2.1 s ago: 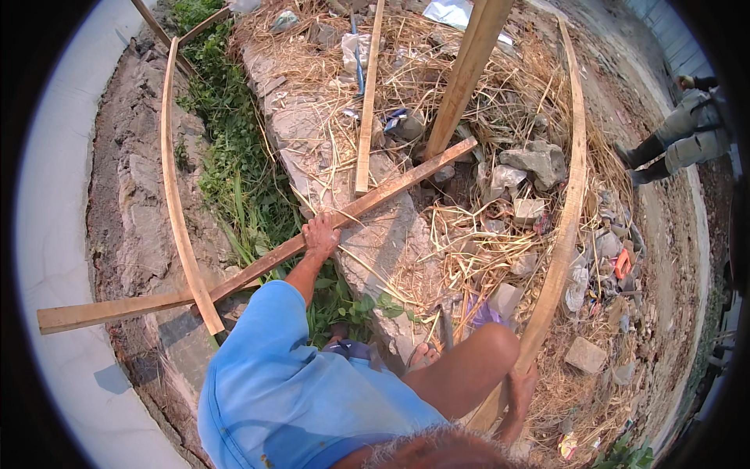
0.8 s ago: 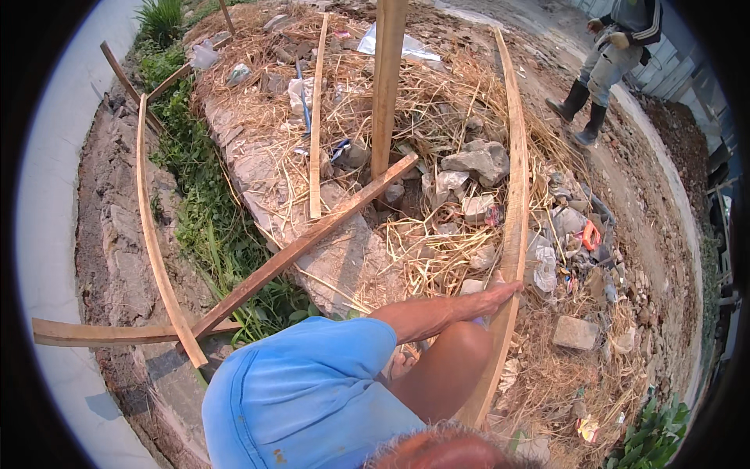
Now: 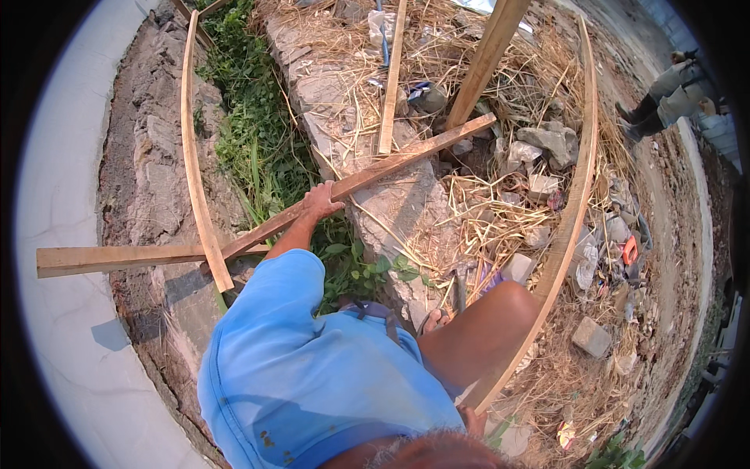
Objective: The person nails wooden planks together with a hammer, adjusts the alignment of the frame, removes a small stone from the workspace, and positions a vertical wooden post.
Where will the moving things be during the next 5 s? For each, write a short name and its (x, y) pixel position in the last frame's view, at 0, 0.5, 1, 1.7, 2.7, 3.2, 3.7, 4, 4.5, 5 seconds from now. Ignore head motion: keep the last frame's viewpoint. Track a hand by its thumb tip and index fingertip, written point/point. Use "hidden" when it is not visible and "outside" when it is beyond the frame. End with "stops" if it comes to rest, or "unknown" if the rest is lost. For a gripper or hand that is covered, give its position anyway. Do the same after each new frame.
long pale wooden plank: (565, 246) (561, 252) (560, 255) (576, 237) (668, 189) hidden hidden hidden hidden hidden
left hand: (341, 204)/(332, 186) (335, 204)/(329, 193) (338, 196)/(331, 183) (333, 203)/(327, 191) (326, 207)/(319, 196) (472, 343)/(492, 309) outside outside unknown
right hand: (466, 408)/(469, 401) (461, 412)/(460, 408) (469, 405)/(470, 397) (473, 401)/(475, 396) (529, 412)/(533, 405) (604, 443)/(608, 427) unknown

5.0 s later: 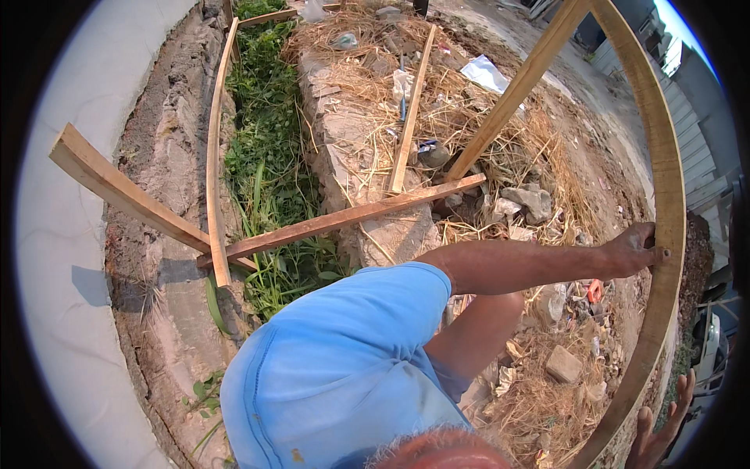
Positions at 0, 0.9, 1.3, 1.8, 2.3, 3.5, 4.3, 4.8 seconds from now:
long pale wooden plank: (668, 199) (500, 104) (485, 120) (459, 112) (452, 112) (470, 94) (456, 83) (433, 80)
left hand: (668, 251)/(670, 239) (422, 157)/(414, 156) (389, 209)/(378, 190) (389, 196)/(384, 181) (392, 192)/(390, 178) (408, 195)/(402, 182) (397, 195)/(391, 186) (386, 191)/(381, 179)
right hand: (632, 404)/(678, 373) (542, 271)/(556, 266) (518, 226)/(529, 222) (481, 178)/(490, 180) (478, 184)/(487, 184) (483, 179)/(491, 176) (480, 180)/(487, 175) (469, 169)/(474, 165)

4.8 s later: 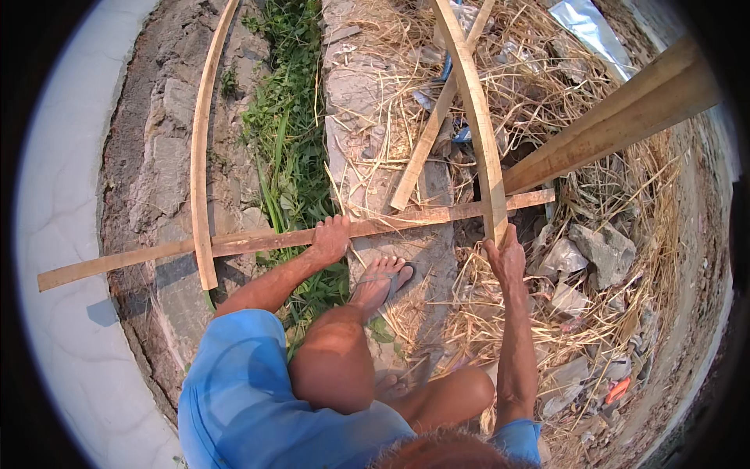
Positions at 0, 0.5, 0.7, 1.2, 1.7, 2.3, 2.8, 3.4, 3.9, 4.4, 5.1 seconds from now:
long pale wooden plank: (455, 41) (416, 7) outside stops
left hand: (347, 244)/(342, 225) (322, 226)/(313, 203) (244, 256)/(247, 251) (72, 138)/(96, 159) unknown
right hand: (486, 241)/(503, 230) (448, 246)/(472, 227) (437, 261)/(457, 244) outside unknown

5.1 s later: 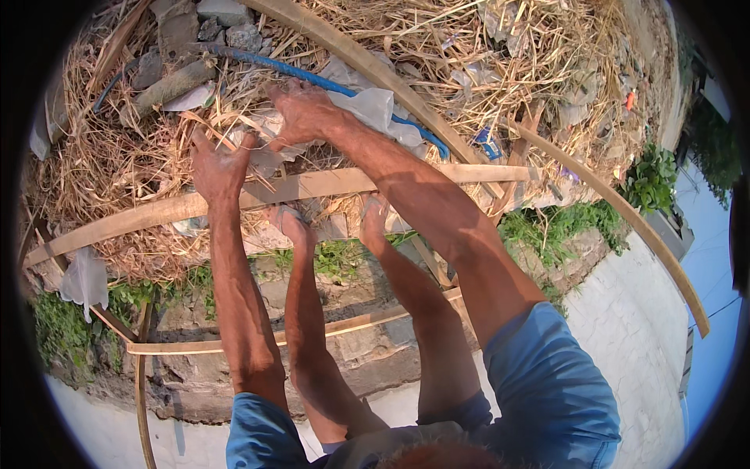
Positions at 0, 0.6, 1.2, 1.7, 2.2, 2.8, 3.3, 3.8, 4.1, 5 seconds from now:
grey concrete chunk: (260, 141) (274, 159) (268, 249) (324, 388) (596, 305) (594, 260) (607, 263) (619, 226) (617, 187) (595, 181)
left hand: (252, 137)/(197, 130) (269, 144)/(200, 127) (267, 310)/(185, 291) outside (637, 310)/(629, 288) (616, 244)/(607, 233) (637, 248)/(628, 231) (704, 321)/(716, 299) (705, 315)/(713, 296) (706, 327)/(717, 309)
right hand: (272, 154)/(268, 88) (295, 155)/(275, 94) (324, 205)/(330, 163) (428, 353)/(405, 289) (617, 324)/(600, 305) (611, 303)/(606, 291) (619, 293)/(616, 282) (630, 250)/(635, 242) (633, 207)/(634, 202) (610, 307)/(604, 300)

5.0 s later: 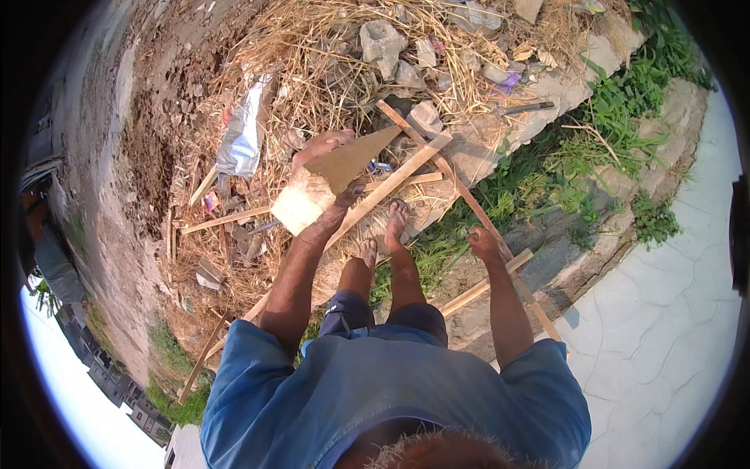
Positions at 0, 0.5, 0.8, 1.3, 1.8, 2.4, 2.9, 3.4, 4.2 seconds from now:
left hand: (370, 193)/(329, 135) (210, 325)/(213, 248) (247, 273)/(246, 263) (267, 262)/(260, 228) (289, 219)/(293, 158) (316, 193)/(269, 174) (366, 214)/(354, 203) (436, 166)/(440, 169) (443, 172)/(437, 177)
right hand: (468, 237)/(471, 230) (425, 263)/(431, 254) (413, 245)/(424, 237) (415, 175)/(425, 163) (553, 85)/(545, 79) (557, 113)/(558, 115) (461, 114)/(443, 100) (436, 155)/(407, 149) (427, 164)/(413, 154)

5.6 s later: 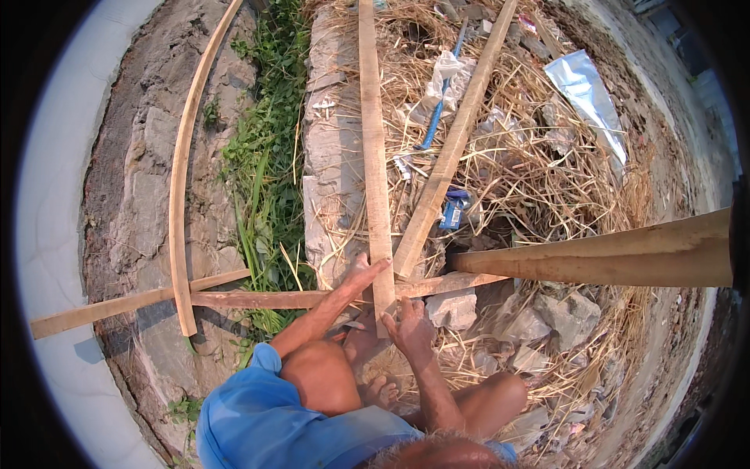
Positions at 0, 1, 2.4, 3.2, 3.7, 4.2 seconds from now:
long pale wooden plank: (371, 106) (387, 82) (468, 156) (462, 101) (468, 77) (473, 72)
left hand: (388, 258)/(380, 257) (407, 259)/(405, 255) (480, 236)/(464, 234) (485, 237)/(467, 235) (499, 249)/(483, 252) (501, 255)/(487, 256)
right hand: (385, 319)/(408, 299) (432, 303)/(450, 273) (475, 297)/(478, 291) (467, 300)/(487, 295) (475, 309)/(495, 299) (474, 315)/(494, 305)

